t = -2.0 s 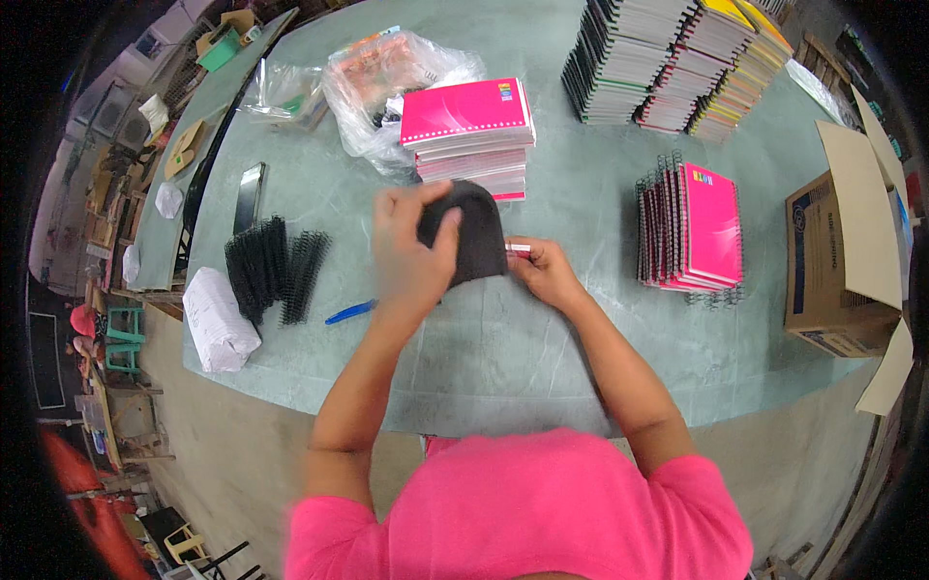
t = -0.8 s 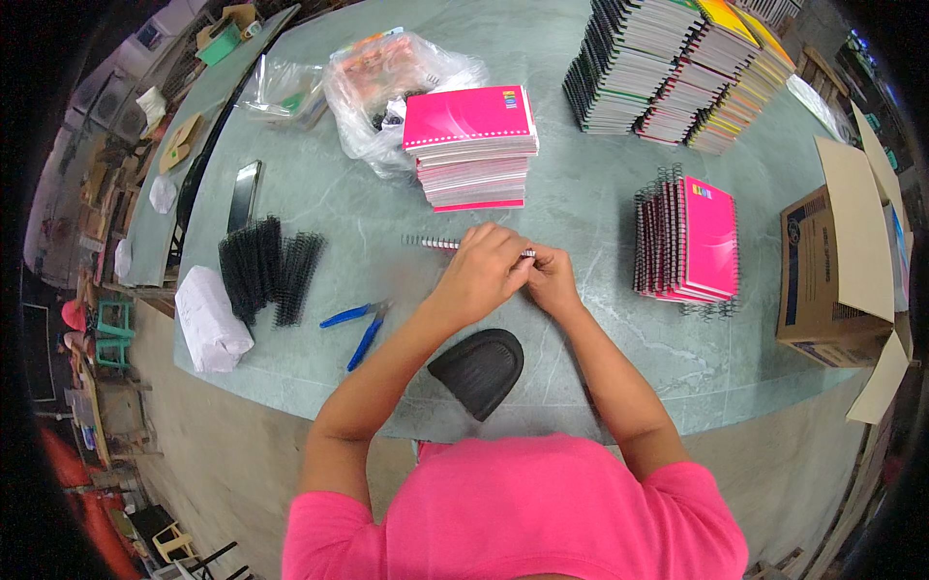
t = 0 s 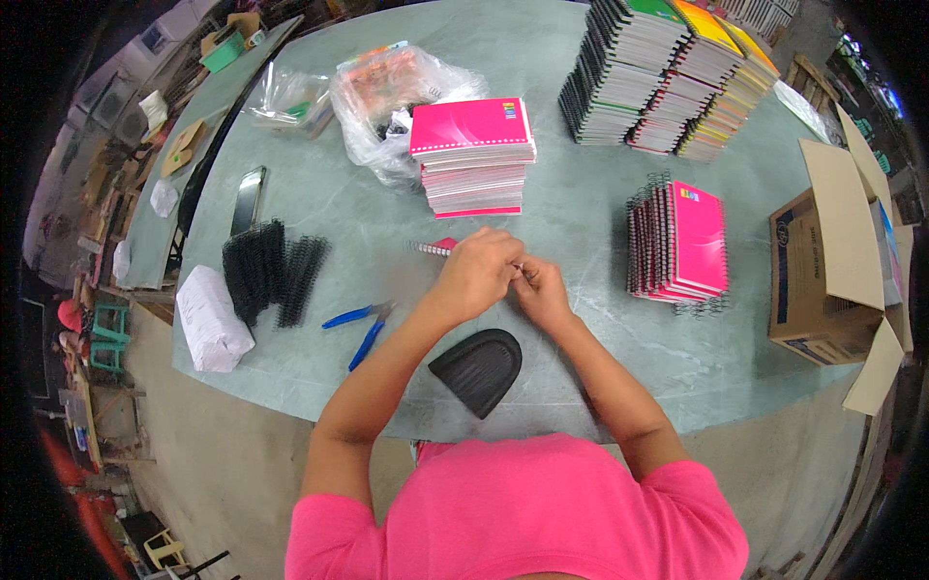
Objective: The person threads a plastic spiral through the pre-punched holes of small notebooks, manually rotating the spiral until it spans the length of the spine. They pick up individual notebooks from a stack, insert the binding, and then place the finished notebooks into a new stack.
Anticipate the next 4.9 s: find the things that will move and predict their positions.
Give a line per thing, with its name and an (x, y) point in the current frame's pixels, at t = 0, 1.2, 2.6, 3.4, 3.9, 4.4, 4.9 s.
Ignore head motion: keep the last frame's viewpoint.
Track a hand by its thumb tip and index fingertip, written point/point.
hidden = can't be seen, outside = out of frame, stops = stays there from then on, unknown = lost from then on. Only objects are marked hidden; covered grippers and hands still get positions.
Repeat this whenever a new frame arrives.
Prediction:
pink notebook: (464, 252) (689, 233) (698, 235) stops
pink notebook: (469, 125) (466, 128) (510, 267) (505, 270) (502, 271) (498, 270) (488, 266)
black plastic spiral: (464, 255) (665, 226) (673, 229) stops
left hand: (512, 274)/(514, 259) (440, 184)/(442, 158) (448, 281)/(444, 262) (444, 279)/(433, 267) (433, 282)/(426, 270) (427, 290)/(425, 279) (425, 288)/(420, 269)
right hand: (506, 272)/(498, 259) (613, 275)/(622, 233) (471, 266)/(471, 258) (467, 274)/(459, 262) (455, 276)/(454, 259) (476, 275)/(469, 265) (441, 268)/(446, 257)

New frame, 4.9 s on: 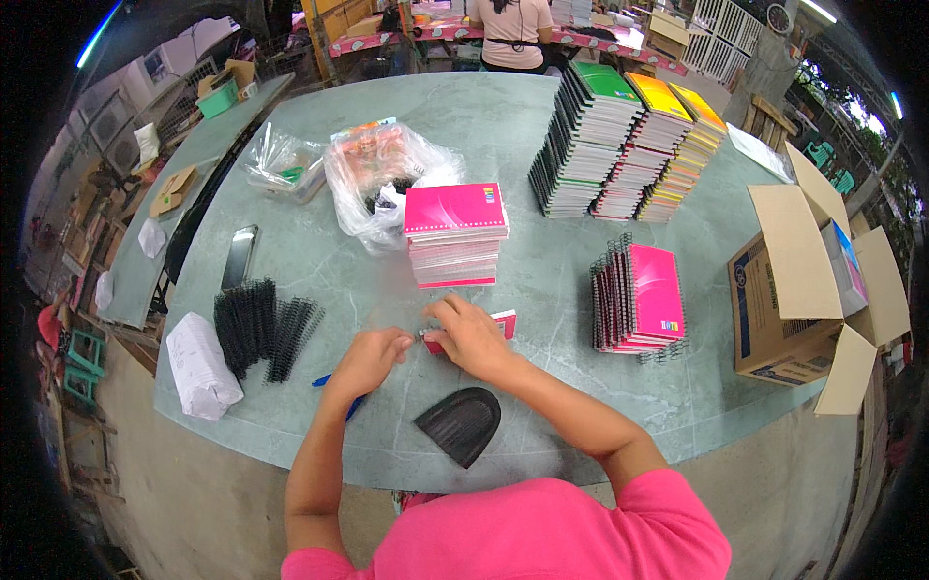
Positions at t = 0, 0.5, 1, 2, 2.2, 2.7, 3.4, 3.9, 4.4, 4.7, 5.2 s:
black rubber pad: (460, 423) (460, 423) (413, 356) (458, 337) (432, 307) (458, 308) (460, 419) stops
pink notebook: (470, 331) (448, 328) (460, 320) (471, 321) (465, 326) (482, 330) (466, 321) (467, 322) (462, 324) stops
black plastic spiral: (415, 336) (396, 319) (402, 307) (400, 303) (408, 305) (428, 310) (459, 318) (456, 316) (455, 314) (455, 314) (455, 322)
left hand: (413, 350)/(408, 333) (447, 383)/(447, 357) (403, 345)/(405, 320) (437, 330)/(442, 301) (430, 314)/(432, 289) (455, 314)/(453, 290) (475, 328)/(471, 307) (490, 323)/(492, 305) (500, 324)/(494, 306) (500, 329)/(497, 311) (497, 333)/(500, 319)
right hand: (428, 332)/(432, 322) (481, 328)/(482, 314) (477, 325)/(474, 315) (472, 329)/(467, 315) (476, 331)/(470, 315) (477, 334)/(467, 318) (488, 327)/(483, 315) (487, 327)/(484, 317) stops

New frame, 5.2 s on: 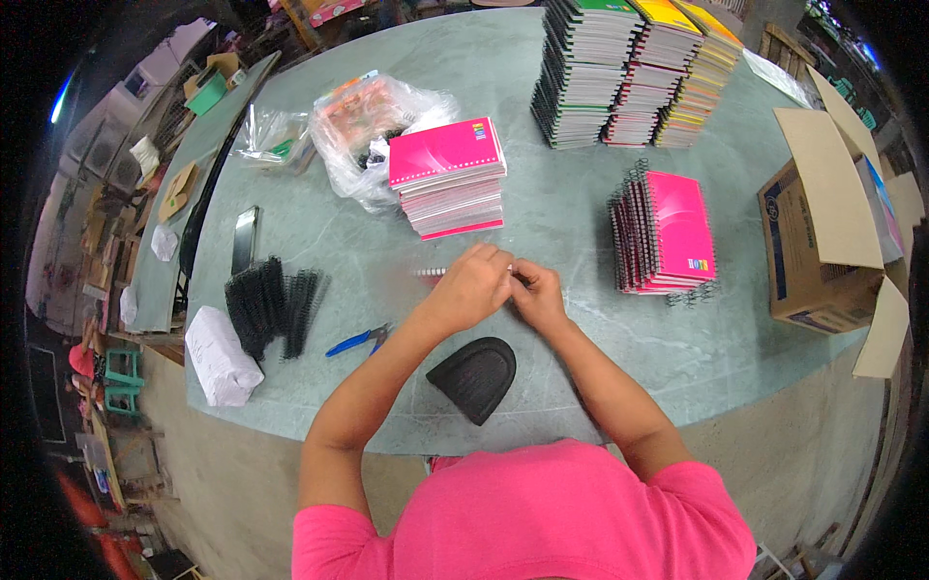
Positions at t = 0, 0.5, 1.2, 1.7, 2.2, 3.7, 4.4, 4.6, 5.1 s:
pink notebook: (467, 277) (520, 251) (675, 221) stops
pink notebook: (444, 152) (444, 152) (444, 152) (443, 148) (464, 288) (472, 272) (469, 275) (470, 272) (484, 273)
black plastic spiral: (463, 271) (520, 233) (648, 218) stops
black plastic spiral: hidden hidden hidden hidden hidden (298, 288) (403, 295) (418, 288) (400, 283)
black plastic spiral: hidden hidden hidden hidden hidden hidden (363, 307) (345, 294) (345, 294)
left hand: (506, 279)/(508, 265) (478, 276)/(470, 251) (506, 307)/(514, 290) (421, 192)/(418, 166) (439, 287)/(439, 267) (307, 292)/(297, 280) (370, 269)/(357, 264) (402, 263)/(389, 269) (407, 277)/(416, 273)
right hand: (504, 277)/(500, 267) (557, 251)/(557, 234) (703, 224)/(705, 202) (707, 211)/(713, 179) (484, 282)/(474, 267) (454, 278)/(456, 271) (449, 278)/(452, 271) (450, 277)/(451, 268) (461, 273)/(463, 266)

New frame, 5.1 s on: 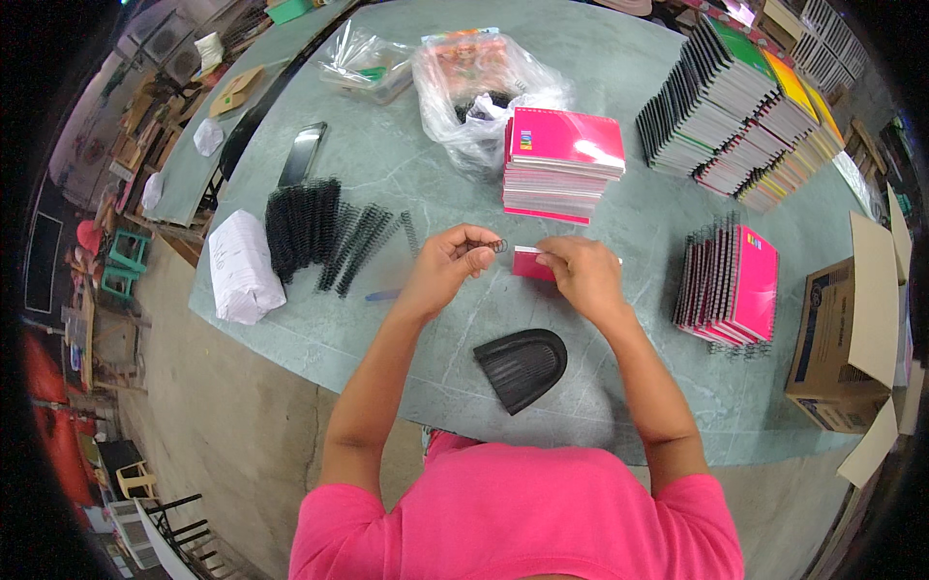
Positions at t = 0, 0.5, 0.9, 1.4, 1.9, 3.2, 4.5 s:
black rubber pad: (521, 367) (521, 367) (521, 367) (521, 367) (528, 374) (560, 257) (542, 349)
black plastic spiral: (486, 249) (481, 287) (495, 255) (500, 256) (503, 245) hidden (550, 259)
left hand: (492, 245)/(498, 244) (510, 253)/(510, 268) (511, 250)/(502, 243) (495, 258)/(486, 253) (539, 340)/(541, 312) (546, 259)/(555, 231) (589, 289)/(598, 272)
right hand: (541, 258)/(544, 251) (544, 261)/(543, 254) (538, 265)/(540, 258) (525, 258)/(531, 242) (540, 256)/(542, 239) (568, 286)/(562, 269) (574, 281)/(567, 280)

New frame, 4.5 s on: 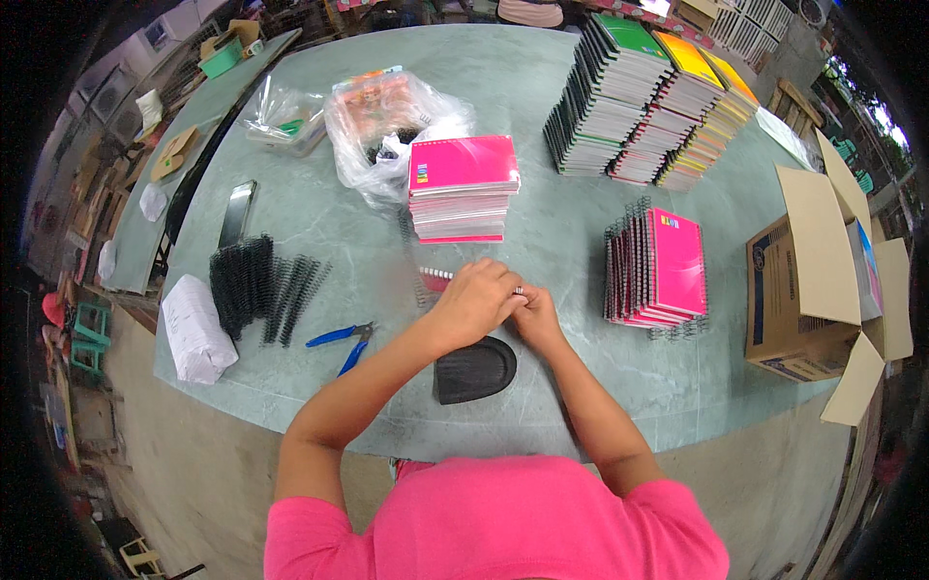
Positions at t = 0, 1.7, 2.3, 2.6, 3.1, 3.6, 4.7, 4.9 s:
pink notebook: (467, 287) (676, 259) stops
pink notebook: (463, 162) (463, 162) (451, 173) (454, 168) (459, 293) (482, 282) stops
pink notebook: hidden hidden hidden (464, 153) (448, 174) stops
black plastic spiral: (467, 281) (650, 255) stops
black plastic spiral: (408, 244) (405, 236) (346, 287) (381, 316) (404, 289) stops
left hand: (510, 303)/(516, 285) (435, 272)/(418, 269) (330, 279)/(328, 276) (387, 260)/(392, 258) (436, 293)/(427, 286) (430, 296)/(425, 294) (417, 293)/(410, 293) (416, 291)/(413, 305)
right hand: (499, 298)/(493, 298) (663, 308)/(662, 285) (446, 200)/(434, 177) (456, 187)/(446, 169) (479, 266)/(480, 238) (449, 290)/(447, 280) (444, 292)/(432, 281) (444, 296)/(434, 286)

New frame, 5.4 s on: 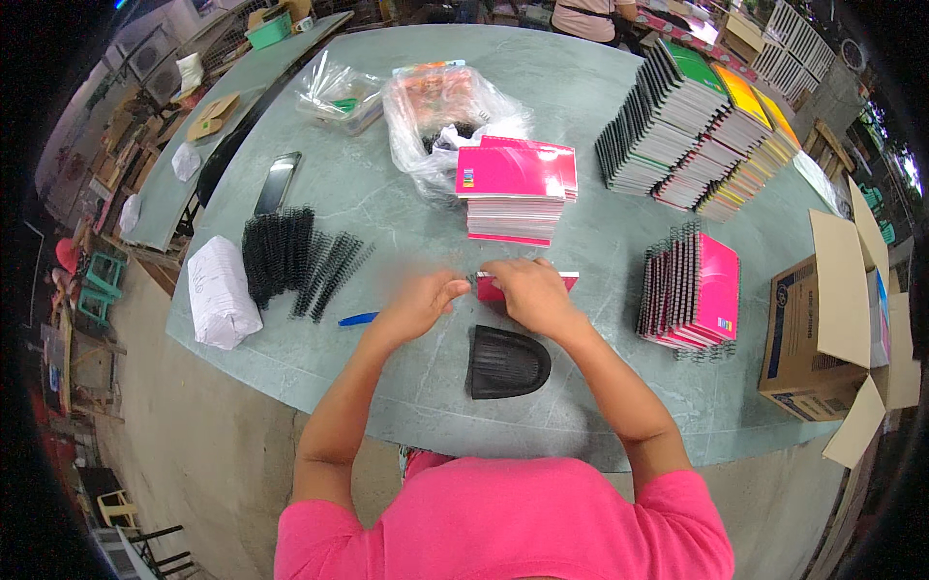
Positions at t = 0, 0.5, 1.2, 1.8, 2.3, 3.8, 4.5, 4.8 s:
black rubber pad: (508, 362) (508, 362) (508, 362) (508, 362) (515, 369) (473, 261) (484, 315) (479, 353)
pink notebook: (527, 286) (523, 285) (524, 278) (523, 281) (519, 277) (512, 280) (520, 281) (508, 283)
black plastic spiral: (459, 280) (462, 278) (456, 282) (462, 279) (435, 276) hidden (475, 259) (483, 270)
left hand: (469, 290)/(463, 277) (462, 284)/(453, 284) (460, 295)/(448, 272) (472, 278)/(460, 278) (519, 356)/(522, 328) (474, 270)/(475, 248) (496, 305)/(497, 279) (494, 283)/(491, 262)
right hand: (496, 288)/(486, 271) (479, 280)/(483, 263) (493, 288)/(497, 275) (490, 286)/(487, 269) (482, 279)/(482, 261) (526, 284)/(521, 268) stops

